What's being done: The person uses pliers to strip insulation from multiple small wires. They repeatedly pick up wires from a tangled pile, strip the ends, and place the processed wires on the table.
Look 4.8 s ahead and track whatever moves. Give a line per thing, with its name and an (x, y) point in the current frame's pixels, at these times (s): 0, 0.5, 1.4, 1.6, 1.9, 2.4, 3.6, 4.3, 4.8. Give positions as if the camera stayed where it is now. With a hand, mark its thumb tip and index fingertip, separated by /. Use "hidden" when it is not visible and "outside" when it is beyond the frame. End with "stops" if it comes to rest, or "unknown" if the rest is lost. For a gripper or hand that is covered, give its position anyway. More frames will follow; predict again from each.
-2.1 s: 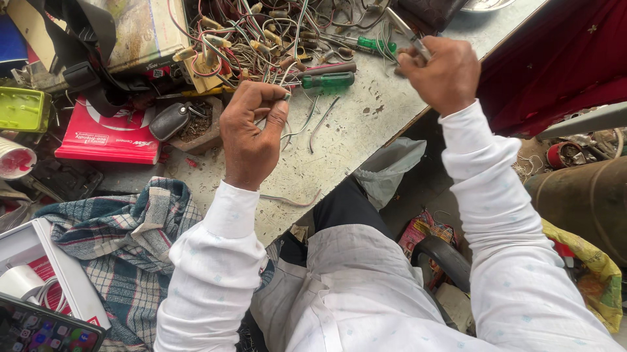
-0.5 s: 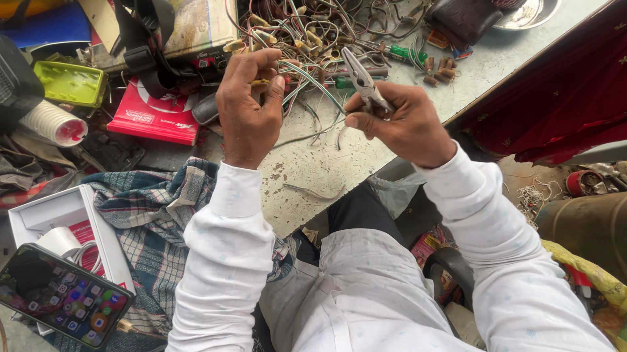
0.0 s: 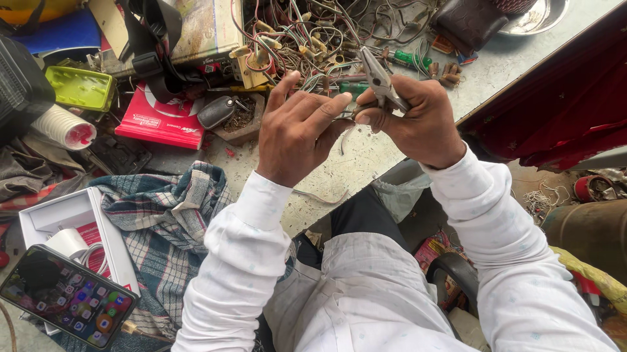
metal long-nose pliers: (382, 86) (383, 86) (370, 98) (366, 101) (373, 68) (356, 116) (356, 113) (382, 108) (380, 111)
short wire with tan connector: (351, 113) (353, 119) (346, 110) (340, 113) (340, 99) (323, 83) (354, 98) (365, 118) (366, 120)
left hand: (353, 121)/(350, 94) (347, 127)/(352, 114) (342, 116)/(341, 111) (337, 118)/(335, 108) (331, 106)/(328, 100) (315, 96)/(316, 88) (341, 113)/(340, 108) (362, 123)/(361, 117) (362, 127)/(359, 123)
right hand: (358, 120)/(362, 103) (358, 121)/(364, 106) (342, 111)/(362, 103) (337, 116)/(359, 109) (354, 101)/(354, 92) (354, 127)/(355, 113) (352, 119)/(358, 109) (363, 133)/(376, 138) (369, 134)/(381, 142)

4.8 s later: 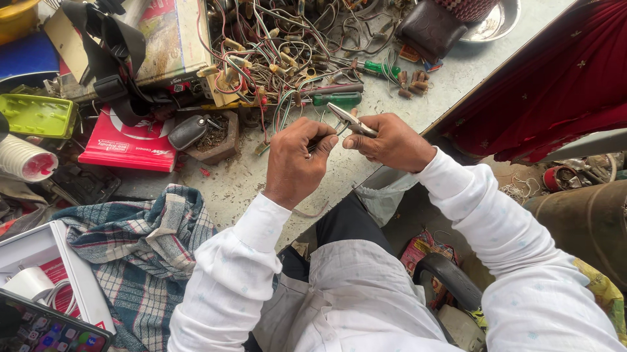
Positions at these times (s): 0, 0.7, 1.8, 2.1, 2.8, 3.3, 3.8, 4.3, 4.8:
metal long-nose pliers: (353, 121) (394, 92) (344, 148) (342, 142) (330, 112) (351, 96) (354, 71) (326, 119) (319, 123)
short wire with tan connector: hidden hidden (266, 145) (267, 141) (298, 128) (307, 136) (312, 104) (302, 97) (322, 112)
left hand: (335, 138)/(332, 135) (323, 135)/(320, 130) (273, 149)/(256, 137) (260, 144)/(262, 131) (298, 137)/(299, 113) (310, 153)/(298, 144) (304, 125)/(298, 119) (297, 118)/(295, 113) (314, 128)/(311, 120)
right hand: (344, 144)/(357, 151) (393, 109)/(402, 115) (359, 157)/(351, 136) (350, 153)/(346, 135) (299, 141)/(307, 124) (317, 139)/(316, 130) (335, 101)/(325, 102) (325, 129)/(318, 107) (329, 127)/(320, 94)

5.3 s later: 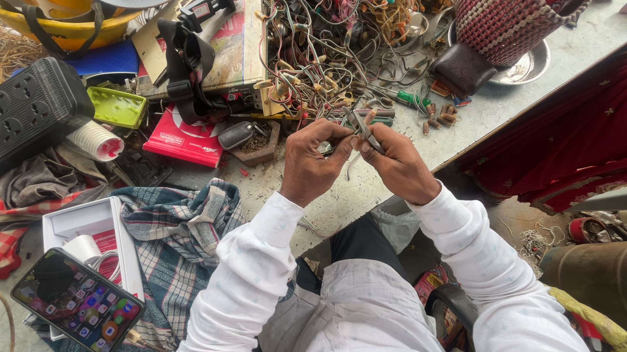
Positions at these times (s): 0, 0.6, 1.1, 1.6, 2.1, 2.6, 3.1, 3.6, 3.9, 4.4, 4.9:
metal long-nose pliers: (362, 131) (399, 131) (397, 131) (438, 110) (405, 110) (387, 103) (399, 109) (392, 133) (403, 106) (365, 144) (365, 137)
short wire with tan connector: (361, 127) (380, 142) (377, 142) (363, 126) (338, 119) (330, 122) hidden hidden hidden hidden hidden
short wire with tan connector: hidden hidden hidden hidden (345, 146) (358, 132) (372, 115) (362, 144) (364, 142) (329, 112) (336, 112)
left hand: (355, 141)/(350, 137) (366, 154)/(362, 150) (363, 154)/(361, 150) (346, 139)/(342, 135) (331, 134)/(332, 127) (329, 135)/(330, 128) (325, 123)/(317, 98) (356, 158)/(357, 142) (356, 153)/(354, 143) (320, 131)/(316, 123) (326, 130)/(326, 122)
right hand: (358, 146)/(356, 145) (384, 149)/(396, 160) (384, 153)/(405, 161) (435, 123)/(432, 134) (385, 138)/(377, 128) (364, 135)/(362, 128) (373, 125)/(383, 115) (361, 153)/(372, 136) (371, 147)/(378, 134) (361, 162)/(350, 161) (367, 149)/(369, 134)

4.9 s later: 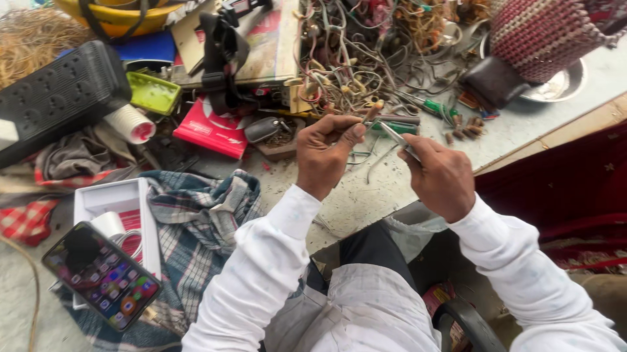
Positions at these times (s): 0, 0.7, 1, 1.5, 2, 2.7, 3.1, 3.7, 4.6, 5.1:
metal long-nose pliers: (400, 140) (400, 143) (404, 145) (416, 141) (442, 129) (463, 104) (477, 108) (434, 143) (418, 149) (442, 145)
short wire with tan connector: (372, 113) (402, 133) (406, 133) (402, 145) (370, 118) (369, 118) (353, 111) hidden hidden hidden
short wire with tan connector: hidden hidden hidden hidden hidden hidden hidden (342, 129) (391, 159) (407, 157)
left hand: (361, 130)/(361, 123) (388, 145)/(385, 138) (393, 146)/(392, 139) (397, 152)/(394, 147) (363, 124)/(361, 125) (360, 125)/(358, 120) (348, 126)/(350, 108) (342, 143)/(334, 135) (377, 154)/(379, 114) (395, 162)/(398, 153)
right hand: (400, 153)/(404, 138) (397, 148)/(403, 129) (396, 152)/(402, 147) (395, 169)/(412, 170) (420, 151)/(425, 145) (446, 121)/(447, 118) (455, 123)/(458, 116) (411, 160)/(411, 150) (392, 168)/(395, 153) (409, 165)/(410, 151)

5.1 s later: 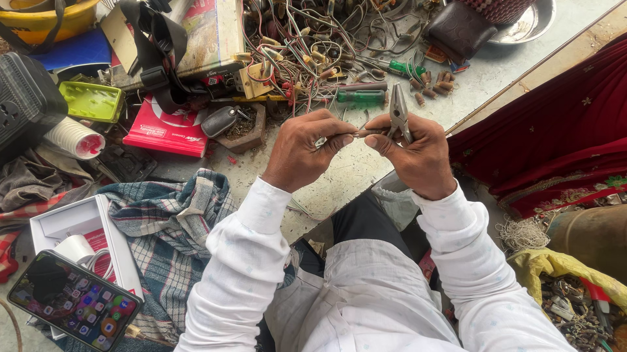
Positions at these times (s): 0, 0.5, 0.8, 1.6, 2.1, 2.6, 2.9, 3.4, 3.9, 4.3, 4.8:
metal long-nose pliers: (399, 115) (352, 132) (342, 124) (349, 110) (351, 114) (349, 115) (355, 112) (358, 113) (392, 102) (346, 99) (345, 100)
short wire with tan connector: (364, 133) (317, 96) (318, 92) (339, 97) (344, 109) (354, 107) (356, 101) (348, 132) (329, 127) hidden hidden
left hand: (353, 141)/(355, 131) (307, 109)/(307, 106) (309, 108)/(312, 101) (328, 115)/(328, 105) (338, 120)/(336, 114) (341, 121)/(338, 119) (345, 120)/(341, 115) (342, 130)/(343, 122) (326, 127)/(327, 121) (304, 114)/(302, 108) (306, 119)/(301, 113)
right hand: (368, 142)/(368, 126) (344, 145)/(343, 145) (338, 132)/(342, 116) (356, 120)/(356, 87) (350, 120)/(355, 87) (348, 125)/(353, 94) (347, 125)/(352, 120) (343, 149)/(360, 145) (374, 131)/(384, 131) (355, 117)/(345, 108) (364, 109)/(360, 100)

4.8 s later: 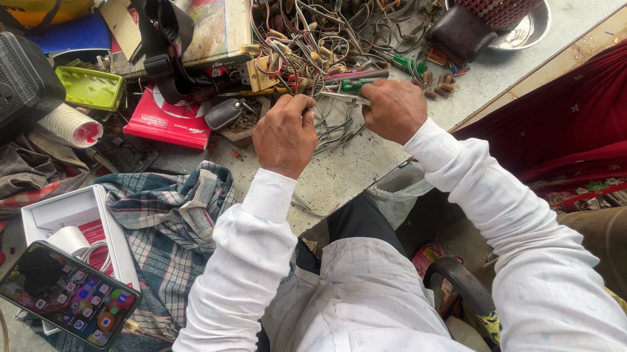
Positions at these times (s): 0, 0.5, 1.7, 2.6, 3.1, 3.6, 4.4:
metal long-nose pliers: (351, 97) (373, 89) (400, 84) (368, 41) (418, 9) (391, 84) outside
long wire with brown connector: hidden hidden hidden (336, 74) (328, 49) (334, 107) (342, 135)
left hand: (314, 113)/(310, 107) (313, 113)/(310, 109) (320, 113)/(314, 111) (254, 81)/(261, 73) (276, 84)/(279, 78) (314, 118)/(326, 77) (345, 131)/(344, 124)
right hand: (369, 106)/(365, 98) (385, 98)/(381, 87) (402, 95)/(410, 86) (349, 72)/(350, 57) (374, 31)/(373, 31) (347, 120)/(345, 109) (304, 11)/(299, 21)

